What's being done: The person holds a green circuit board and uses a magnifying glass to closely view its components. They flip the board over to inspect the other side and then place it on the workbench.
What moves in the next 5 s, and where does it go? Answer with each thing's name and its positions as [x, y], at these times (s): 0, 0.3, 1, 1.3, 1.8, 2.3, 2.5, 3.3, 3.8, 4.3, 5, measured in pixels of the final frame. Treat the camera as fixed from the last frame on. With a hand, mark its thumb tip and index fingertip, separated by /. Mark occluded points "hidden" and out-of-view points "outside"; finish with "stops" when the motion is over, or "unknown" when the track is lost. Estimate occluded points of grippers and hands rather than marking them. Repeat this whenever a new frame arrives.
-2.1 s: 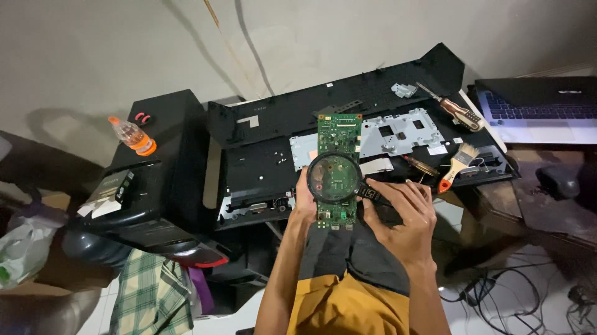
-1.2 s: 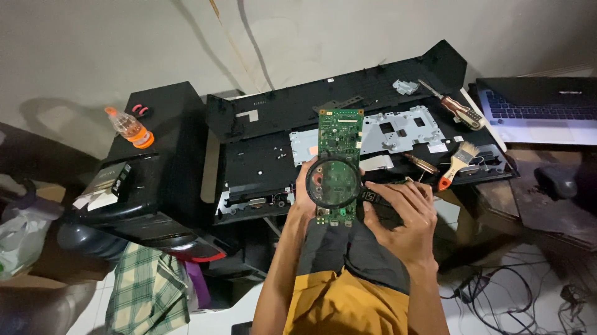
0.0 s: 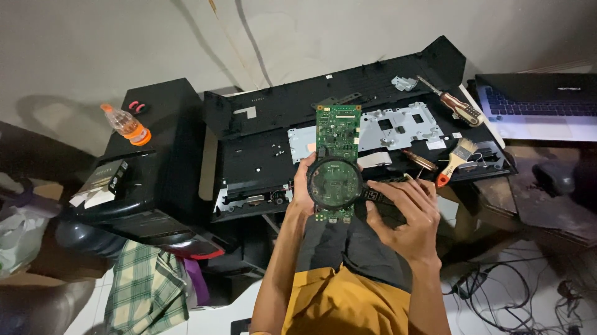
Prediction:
green circuit board: [337, 161] [337, 161] [336, 159] [335, 158] [333, 159] [329, 150] [330, 150] [326, 149] stops
black magnifying glass: [342, 185] [343, 185] [341, 188] [341, 191] [341, 194] [342, 192] [343, 192] [337, 200] [335, 203] [332, 205] [341, 203]
left hand: [310, 157]/[327, 156] [312, 154]/[327, 154] [317, 145]/[343, 147] [316, 147]/[340, 148] [317, 150]/[337, 146] [310, 141]/[335, 141] [310, 143]/[335, 142] [304, 143]/[335, 142] [305, 140]/[337, 142] [310, 140]/[338, 140] [301, 139]/[335, 139]
right hand: [364, 196]/[367, 181] [364, 197]/[369, 181] [365, 199]/[367, 181] [366, 201]/[367, 185] [366, 202]/[368, 186] [366, 204]/[369, 186] [368, 202]/[368, 187] [363, 206]/[361, 191] [359, 211]/[357, 195] [359, 211]/[355, 195] [368, 208]/[364, 195]

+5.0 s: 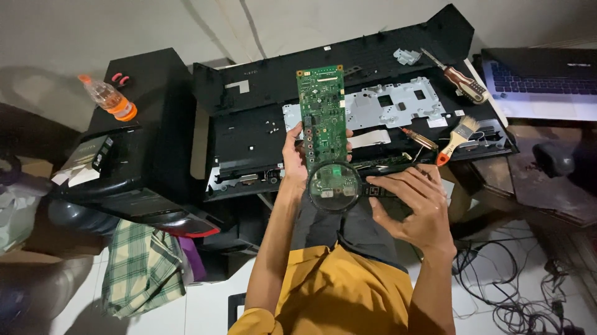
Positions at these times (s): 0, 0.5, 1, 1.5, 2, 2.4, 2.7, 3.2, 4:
black magnifying glass: [342, 187] [345, 188] [344, 189] [346, 191] [350, 191] [351, 192] [350, 194] [347, 198] [337, 201]
left hand: [300, 118]/[335, 119] [302, 117]/[334, 119] [310, 116]/[339, 120] [303, 117]/[336, 119] [304, 115]/[336, 119] [306, 110]/[338, 115] [300, 112]/[336, 117] [307, 108]/[334, 116] [306, 110]/[332, 117]
right hand: [370, 192]/[367, 178] [372, 195]/[370, 179] [373, 196]/[369, 181] [372, 198]/[371, 179] [380, 197]/[377, 185] [380, 200]/[377, 186] [381, 201]/[376, 187] [376, 203]/[372, 189] [366, 206]/[359, 192]

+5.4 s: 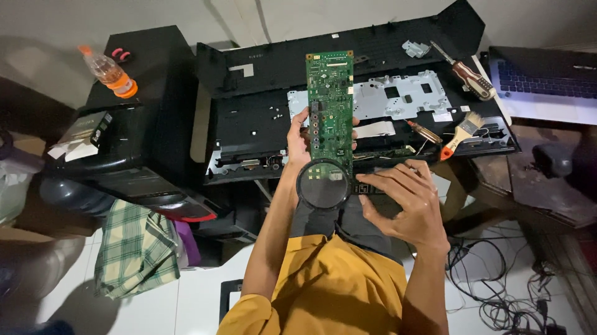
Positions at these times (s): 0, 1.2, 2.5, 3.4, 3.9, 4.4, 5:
green circuit board: [331, 113] [331, 112] [330, 112] [333, 119] [343, 116] [328, 129] [323, 121]
black magnifying glass: [332, 185] [333, 178] [336, 171] [391, 125] [403, 134] [407, 152] [544, 185]
left hand: [319, 101]/[342, 105] [316, 99]/[346, 105] [306, 102]/[342, 106] [325, 98]/[343, 102] [357, 115]/[318, 92] [304, 120]/[364, 113] [300, 115]/[351, 108]
right hand: [360, 193]/[358, 178] [360, 189]/[361, 172] [366, 179]/[363, 165] [361, 148]/[366, 143] [370, 148]/[369, 145] [383, 155]/[382, 149] [462, 171]/[483, 157]

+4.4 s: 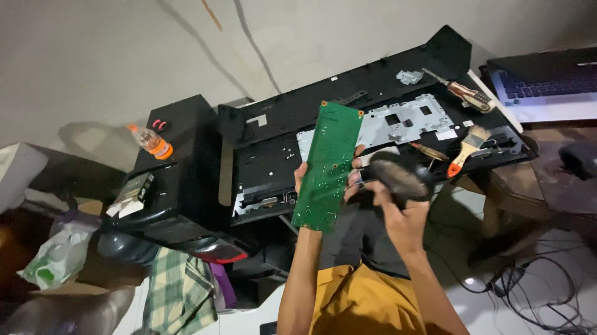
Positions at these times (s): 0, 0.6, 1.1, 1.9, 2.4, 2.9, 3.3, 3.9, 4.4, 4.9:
green circuit board: [327, 167] [323, 160] [329, 147] [334, 148] [331, 147] stops
black magnifying glass: [399, 180] [549, 197] [402, 165] [339, 218] [340, 219] [338, 221] [339, 219] [339, 218] [343, 214] [347, 212]
left hand: [303, 161]/[358, 148] [300, 157]/[347, 144] [303, 145]/[335, 136] [308, 149]/[339, 139] [306, 147]/[335, 136] stops
right hand: [377, 185]/[375, 179] [465, 191]/[482, 176] [414, 184]/[406, 173] [360, 225]/[362, 209] [363, 224]/[365, 210] [360, 226]/[363, 210] [360, 224]/[362, 209] [360, 225]/[362, 209] [366, 218]/[366, 203] [367, 217]/[367, 201]

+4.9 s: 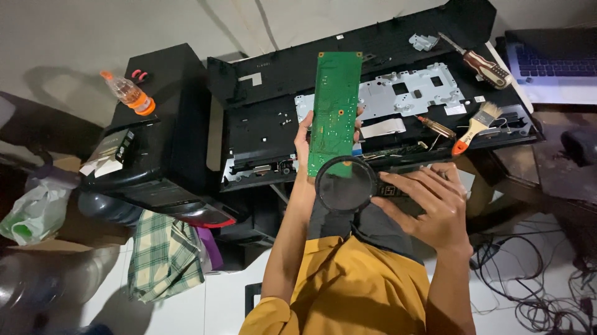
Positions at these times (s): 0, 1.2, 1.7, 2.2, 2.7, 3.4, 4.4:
black magnifying glass: [354, 185] [357, 184] [359, 180] [361, 172] [356, 170] [353, 164] [352, 164]
right hand: [376, 191]/[378, 174] [377, 193]/[382, 173] [379, 190]/[384, 169] [380, 182]/[389, 161] [373, 181]/[385, 160] [369, 174]/[377, 154] [368, 174]/[378, 153]

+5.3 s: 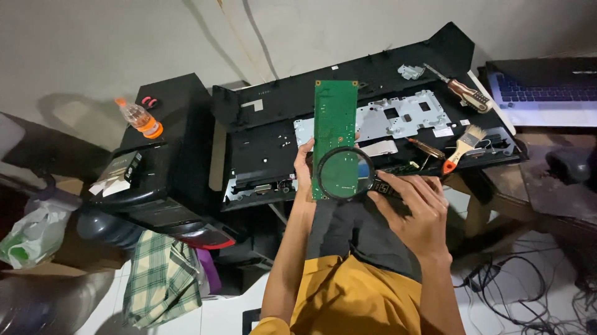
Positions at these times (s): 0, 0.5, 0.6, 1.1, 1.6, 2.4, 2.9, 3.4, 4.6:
green circuit board: [335, 140] [334, 141] [334, 141] [334, 143] [336, 146] [338, 150] [337, 149] [337, 149] [340, 154]
black magnifying glass: [353, 175] [357, 170] [357, 170] [356, 167] [356, 162] [356, 153] [356, 148] [352, 151] [357, 151]
left hand: [311, 140]/[340, 130] [311, 140]/[338, 129] [309, 137]/[341, 128] [312, 133]/[345, 130] [314, 142]/[325, 140] [320, 146]/[337, 143] [314, 144]/[334, 141] [316, 144]/[335, 141] [315, 151]/[331, 146]
right hand: [369, 187]/[378, 169] [373, 183]/[383, 168] [375, 184]/[383, 168] [374, 183]/[383, 168] [376, 181]/[384, 162] [376, 174]/[385, 155] [378, 168]/[386, 150] [374, 172]/[381, 153] [376, 174]/[387, 155]

